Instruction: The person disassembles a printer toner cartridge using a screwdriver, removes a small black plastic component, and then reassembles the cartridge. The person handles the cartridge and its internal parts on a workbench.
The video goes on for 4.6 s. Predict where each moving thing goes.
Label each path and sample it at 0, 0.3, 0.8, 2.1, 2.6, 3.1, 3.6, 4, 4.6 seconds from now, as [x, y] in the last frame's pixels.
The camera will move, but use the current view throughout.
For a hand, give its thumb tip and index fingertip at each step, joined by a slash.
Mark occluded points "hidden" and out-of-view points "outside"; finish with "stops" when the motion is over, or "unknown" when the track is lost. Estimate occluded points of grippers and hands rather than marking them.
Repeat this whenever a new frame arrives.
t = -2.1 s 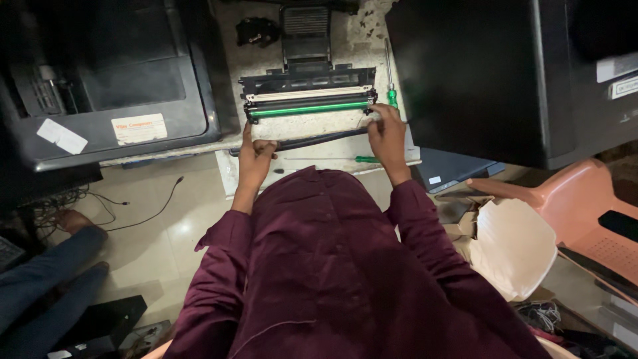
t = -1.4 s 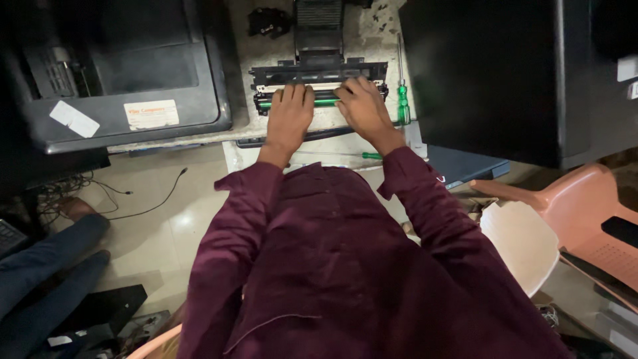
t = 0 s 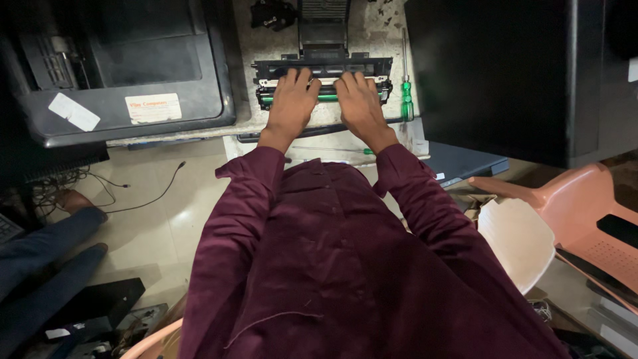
left hand: [315, 100]/[316, 85] [311, 99]/[314, 85] [309, 98]/[311, 85] [309, 101]/[307, 87] [307, 100]/[306, 87] [267, 107]/[254, 99] [265, 100]/[259, 95] [266, 100]/[256, 91] [271, 107]/[264, 96]
right hand: [344, 98]/[337, 88] [345, 99]/[337, 88] [342, 97]/[339, 87] [327, 101]/[319, 89] [325, 101]/[317, 86] [273, 102]/[272, 87] [270, 94]/[266, 83] [270, 93]/[269, 81] [272, 103]/[269, 95]

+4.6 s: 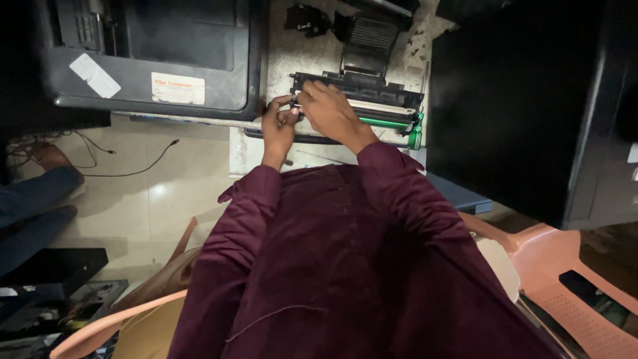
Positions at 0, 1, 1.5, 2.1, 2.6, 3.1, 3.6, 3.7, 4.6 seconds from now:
thin black roller with metal tips: hidden hidden hidden [356, 116] [335, 118] [398, 66] [466, 32] [462, 25] [432, 94]
left hand: [296, 109]/[292, 97] [296, 110]/[293, 98] [296, 109]/[292, 98] [298, 111]/[293, 98] [301, 111]/[296, 99] [302, 114]/[297, 102] [302, 119]/[296, 108] stops
right hand: [303, 108]/[301, 100] [295, 112]/[301, 97] [301, 105]/[305, 93] [326, 120]/[332, 111] [306, 118]/[307, 107] [407, 38]/[393, 33] [478, 14]/[475, 5] [468, 10]/outside [417, 76]/[412, 80]

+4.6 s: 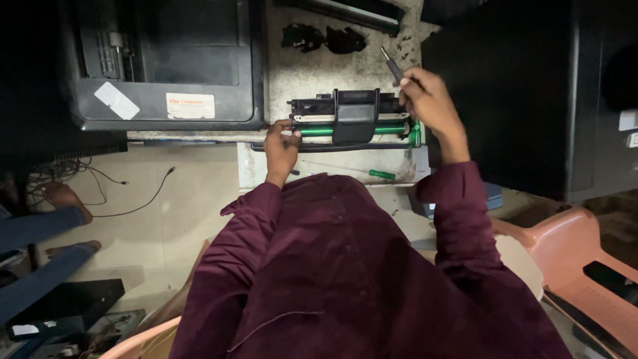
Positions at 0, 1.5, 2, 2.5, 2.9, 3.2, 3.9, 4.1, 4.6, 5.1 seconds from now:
thin black roller with metal tips: [414, 97] [330, 19] [336, 22] stops
right hand: [400, 81]/[396, 86] [332, 34]/[325, 16] [372, 141]/[370, 141] [401, 103]/[387, 100] [318, 138]/[318, 125] [314, 136]/[317, 128] [314, 138]/[319, 127] [313, 140]/[319, 127] [314, 139]/[320, 127] [313, 138]/[311, 124]

